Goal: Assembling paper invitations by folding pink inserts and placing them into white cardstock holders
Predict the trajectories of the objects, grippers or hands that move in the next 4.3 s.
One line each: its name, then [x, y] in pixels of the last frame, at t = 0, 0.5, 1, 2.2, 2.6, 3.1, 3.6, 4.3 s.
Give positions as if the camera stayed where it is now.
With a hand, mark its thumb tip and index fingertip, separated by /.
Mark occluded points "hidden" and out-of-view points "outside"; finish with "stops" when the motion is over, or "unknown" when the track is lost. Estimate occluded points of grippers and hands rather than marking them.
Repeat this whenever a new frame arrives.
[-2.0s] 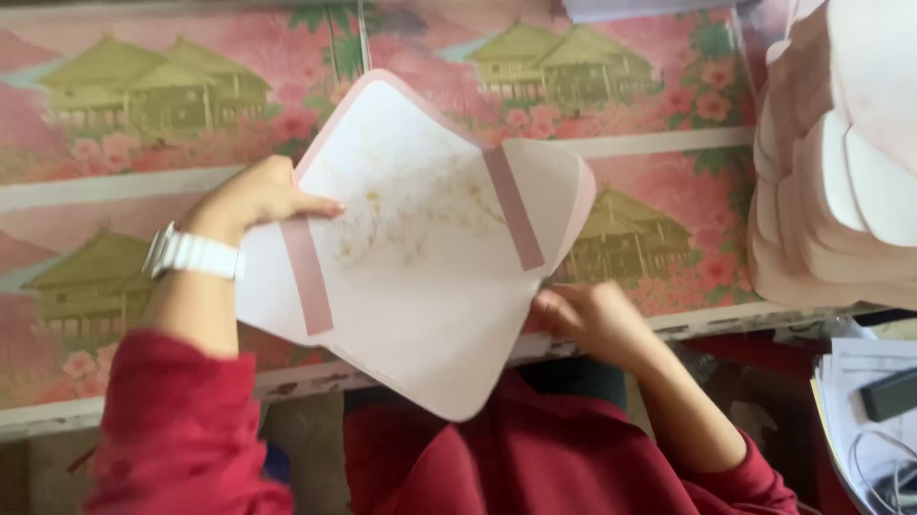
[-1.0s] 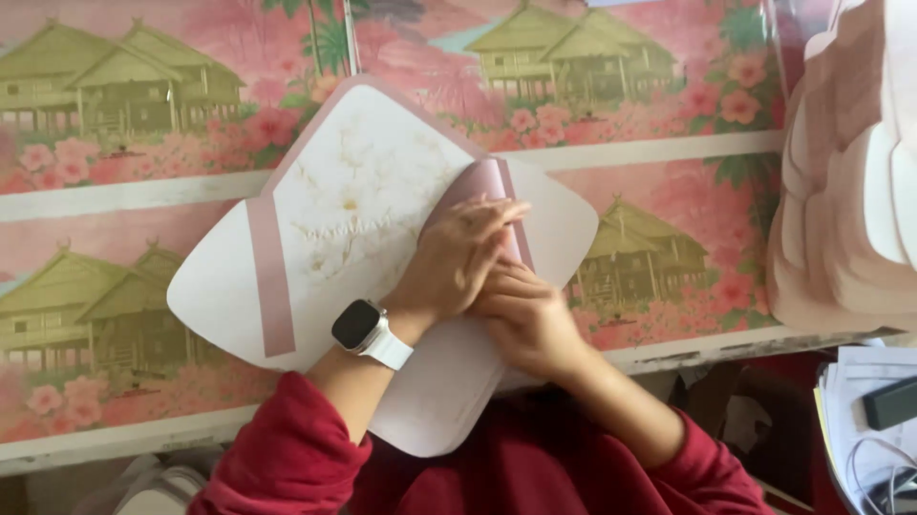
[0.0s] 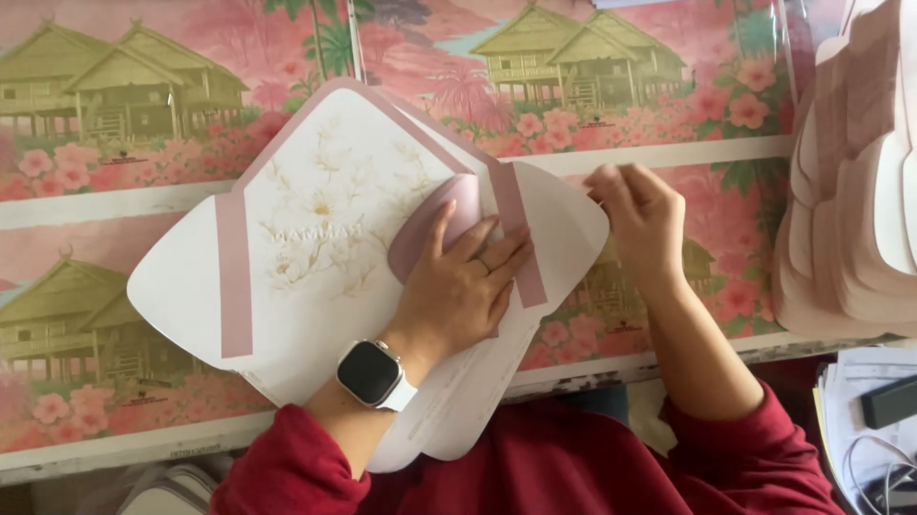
white and pink envelope blanks, thick bunch: [344, 272] [331, 273] [328, 283] [346, 275] [352, 287] [322, 288] [290, 283] [266, 276]
white and pink envelope blanks: [509, 308] [486, 234] [494, 254] [482, 250] [485, 250] [390, 239] [410, 232] [414, 196]
white and pink envelope blanks: hidden hidden hidden hidden hidden [528, 247] [534, 239] [484, 241]
left hand: [511, 282]/[532, 247] [503, 284]/[504, 263] [470, 232]/[445, 240] [456, 231]/[434, 248] [461, 240]/[427, 230] [481, 268]/[486, 261] [505, 280]/[525, 250] [460, 214]/[433, 238]
right hand: [597, 166]/[586, 178] [509, 181]/[497, 148] [516, 178]/[498, 157] [507, 275]/[520, 274] [533, 285]/[536, 296] [545, 225]/[571, 188] [601, 166]/[569, 151] [477, 212]/[452, 176]

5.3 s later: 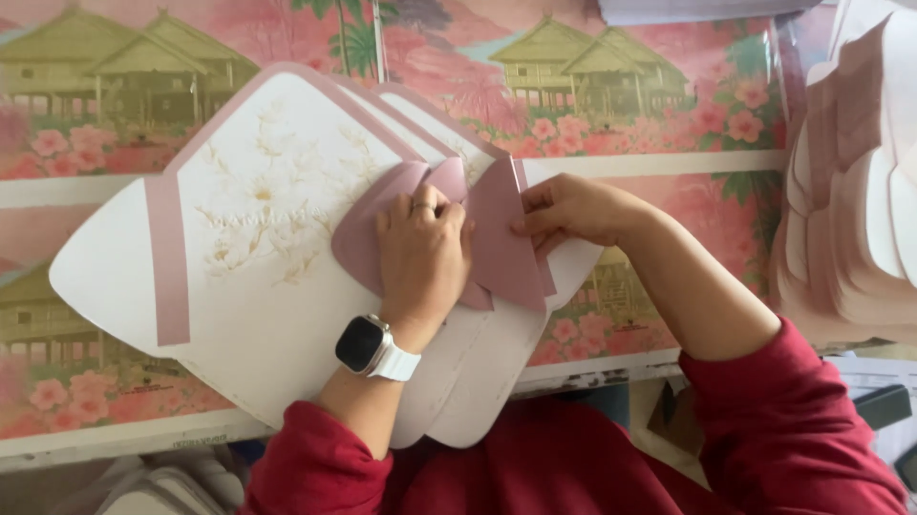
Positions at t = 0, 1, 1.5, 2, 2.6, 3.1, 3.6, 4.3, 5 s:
white and pink envelope blanks, thick bunch: [287, 260] [296, 268] [243, 259] [212, 260] [212, 260] [212, 260] [212, 260] [172, 254] [154, 248]
white and pink envelope blanks: [437, 186] [436, 225] [390, 219] [392, 205] [370, 218] [373, 214] [368, 225] [342, 224] [340, 215]
white and pink envelope blanks: [504, 236] [489, 221] [438, 227] [451, 204] [439, 194] [446, 191] [429, 212] [394, 228] [387, 204]
white and pink envelope blanks: hidden [546, 228] [553, 230] [493, 227] [495, 238] [499, 235] [508, 250] [440, 228] [446, 207]
white and pink envelope blanks: hidden hidden hidden hidden hidden hidden [550, 232] [555, 227] [498, 247]
left hand: [470, 225]/[454, 226] [535, 285]/[542, 280] [527, 284]/[542, 252] [480, 227]/[468, 241] [465, 231]/[446, 236] [467, 231]/[450, 235] [496, 259]/[485, 245] [521, 280]/[539, 251] [477, 223]/[444, 227]
right hand: [515, 228]/[508, 227] [552, 220]/[574, 186] [601, 183]/[588, 173] [507, 208]/[506, 167] [502, 184]/[499, 190] [525, 280]/[522, 286] [557, 240]/[561, 228] [610, 168]/[591, 170] [497, 196]/[475, 176]

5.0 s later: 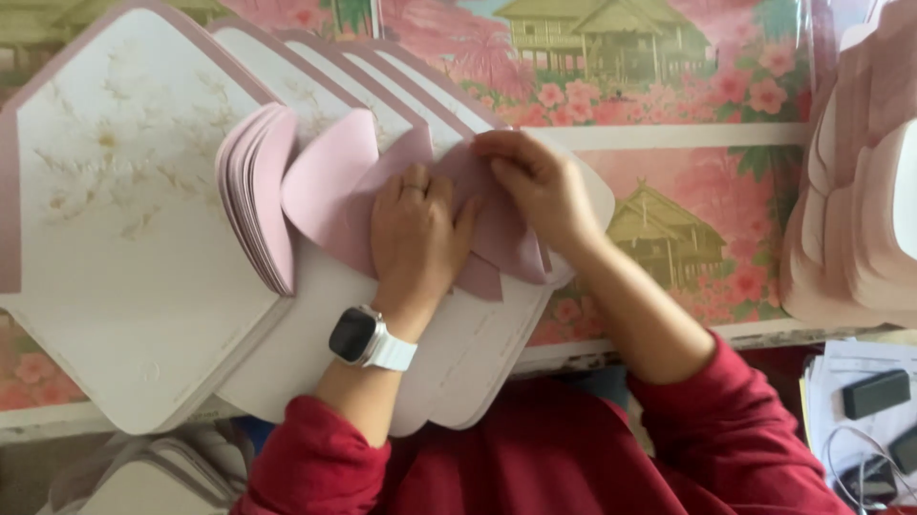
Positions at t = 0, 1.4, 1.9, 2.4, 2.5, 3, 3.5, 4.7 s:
white and pink envelope blanks, thick bunch: [136, 215] [136, 215] [136, 215] [113, 205] [104, 198] stops
white and pink envelope blanks: [330, 186] [330, 186] [330, 186] [286, 173] [272, 159] stops
white and pink envelope blanks: [384, 175] [384, 197] [388, 188] [349, 180] [336, 167] stops
white and pink envelope blanks: [447, 179] [453, 168] [430, 205] [398, 202] [397, 196] [397, 196] [415, 157] [387, 182]
white and pink envelope blanks: [502, 222] [502, 204] [487, 189] [444, 205] [441, 201] [443, 196] [454, 162] [422, 195]
white and pink envelope blanks: hidden hidden [547, 172] [542, 195] [552, 202] [495, 197] [493, 205] [483, 184]
left hand: [479, 197]/[444, 200] [464, 196]/[450, 205] [541, 261]/[547, 255] [531, 254]/[550, 230] [527, 254]/[543, 228] [509, 249]/[523, 207] [461, 198]/[442, 214] [540, 264]/[546, 246]
right hand: [501, 167]/[478, 146] [528, 270]/[528, 276] [541, 195]/[580, 143] [564, 190]/[572, 159] [589, 168]/[579, 158] [514, 170]/[514, 121] [512, 134]/[496, 154] [615, 258]/[615, 218]

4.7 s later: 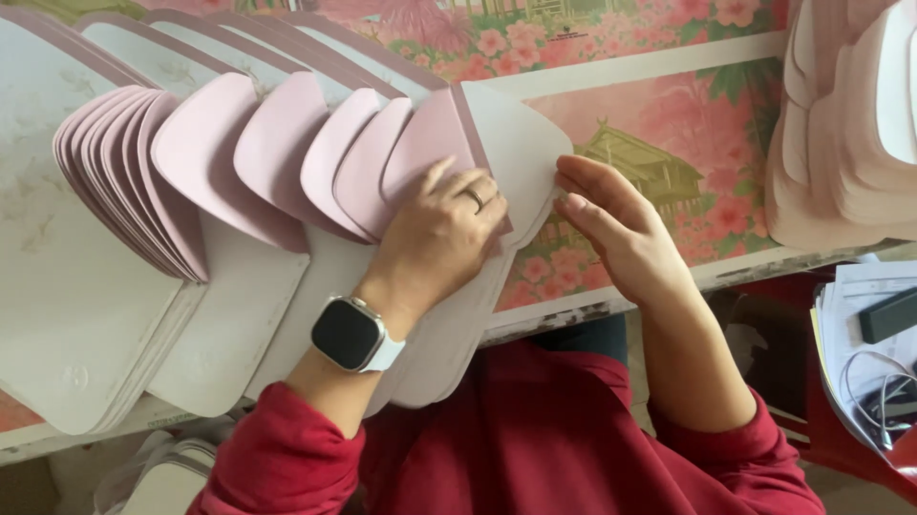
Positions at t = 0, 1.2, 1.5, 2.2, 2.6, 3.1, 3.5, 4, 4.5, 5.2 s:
white and pink envelope blanks: [330, 157] [330, 157] [330, 157] [314, 118] [310, 135] [312, 142] [312, 146] [315, 129] [269, 145] [269, 145]
white and pink envelope blanks: [367, 164] [367, 164] [367, 164] [359, 116] [366, 120] [367, 127] [373, 121] [377, 121] [306, 157] [306, 157]
white and pink envelope blanks: [427, 146] [382, 168] [386, 155] [419, 248] [428, 251] [431, 254] [434, 252] [429, 252] [332, 185] [337, 168]
white and pink envelope blanks: [516, 150] [503, 144] [476, 137] [433, 158] [443, 166] [438, 163] [441, 159] [447, 159] [383, 157] [374, 152]
white and pink envelope blanks: hidden hidden hidden hidden hidden hidden hidden [517, 140] [506, 148] [429, 150]
left hand: [496, 222]/[501, 203] [477, 217]/[497, 180] [463, 213]/[485, 178] [383, 152]/[365, 188] [404, 163]/[386, 173] [406, 165]/[387, 175] [407, 162]/[385, 177] [421, 182]/[376, 142] [441, 216]/[449, 226] [456, 217]/[461, 223]
right hand: [569, 204]/[569, 162] [536, 113]/[537, 89] [501, 57]/[454, 34] [447, 54]/[437, 83] [434, 93]/[438, 108] [467, 190]/[476, 195] [496, 225]/[496, 231] [621, 160]/[601, 132] [546, 146]/[551, 106] [453, 78]/[445, 44]

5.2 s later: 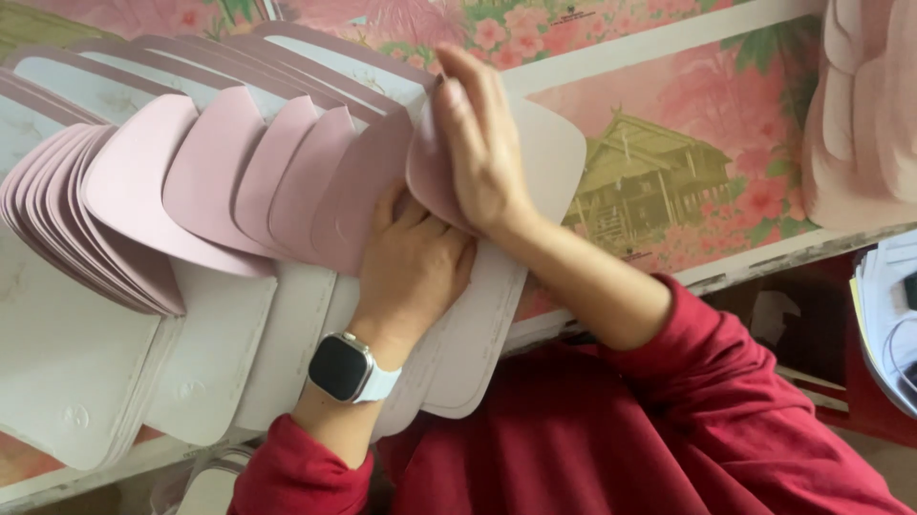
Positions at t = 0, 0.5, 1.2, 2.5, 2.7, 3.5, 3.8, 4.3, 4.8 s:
white and pink envelope blanks: [304, 179] [306, 160] [309, 158] [306, 166] [304, 169] [307, 159] [277, 170] stops
white and pink envelope blanks: [338, 193] [364, 138] [344, 139] [344, 153] [348, 156] [349, 160] [306, 212] stops
white and pink envelope blanks: [375, 172] [399, 143] [378, 254] [405, 275] [418, 278] [420, 284] [332, 225] stops
white and pink envelope blanks: [433, 164] [456, 208] [449, 176] [441, 170] [442, 170] [443, 170] [416, 164] [388, 181] [382, 181]
white and pink envelope blanks: hidden hidden hidden hidden hidden hidden [509, 151] [517, 162] [457, 172]
left hand: [467, 230]/[473, 236] [427, 167]/[380, 187] [404, 179]/[387, 196] [403, 175]/[386, 191] [402, 175]/[376, 200] [402, 176]/[368, 212] [485, 221]/[504, 217] [508, 233]/[516, 192] [475, 232]/[489, 209]
right hand: [452, 89]/[440, 47] [449, 141]/[391, 84] [442, 107]/[442, 107] [511, 263]/[512, 269] [559, 140]/[556, 145] [507, 211]/[525, 237] [523, 158]/[550, 100] [555, 120]/[552, 105] [463, 123]/[455, 72]

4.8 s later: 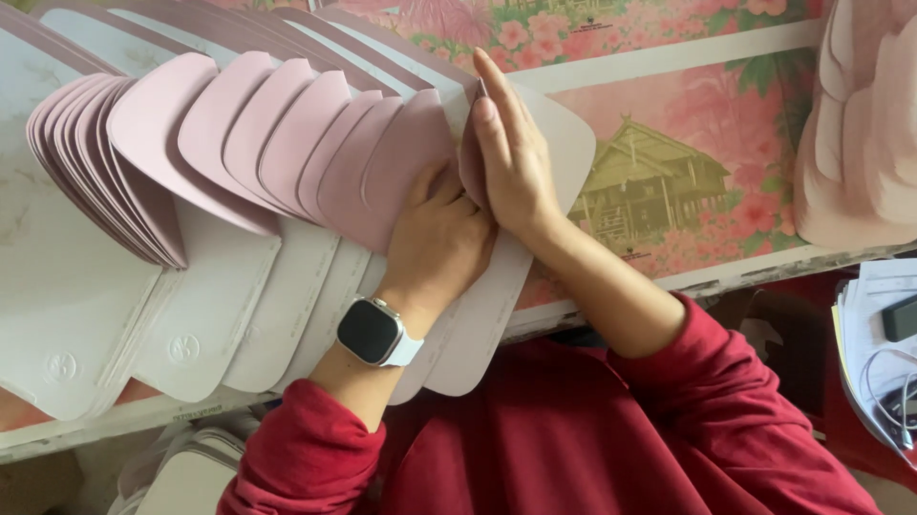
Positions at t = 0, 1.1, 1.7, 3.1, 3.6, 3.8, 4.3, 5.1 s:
white and pink envelope blanks: [327, 154] [333, 139] [337, 142] [340, 134] [330, 143] stops
white and pink envelope blanks: [351, 164] [369, 120] [377, 116] [380, 113] [353, 156] stops
white and pink envelope blanks: [401, 157] [413, 117] [416, 117] [416, 114] [408, 130] [410, 128] [405, 131] [402, 164]
white and pink envelope blanks: [473, 157] [482, 175] [476, 168] [473, 160] [469, 145] stops
left hand: [486, 215]/[501, 195] [436, 161]/[417, 171] [433, 162]/[415, 172] [439, 157]/[412, 172] [502, 189]/[527, 170] [506, 188]/[526, 168] [491, 190]/[486, 146] [515, 230]/[541, 219]
right hand: [486, 104]/[481, 59] [469, 104]/[471, 111] [487, 157]/[493, 161] [518, 241]/[523, 232] [519, 235]/[530, 239] [522, 229]/[532, 242] [507, 202]/[531, 215] [552, 139]/[583, 86]

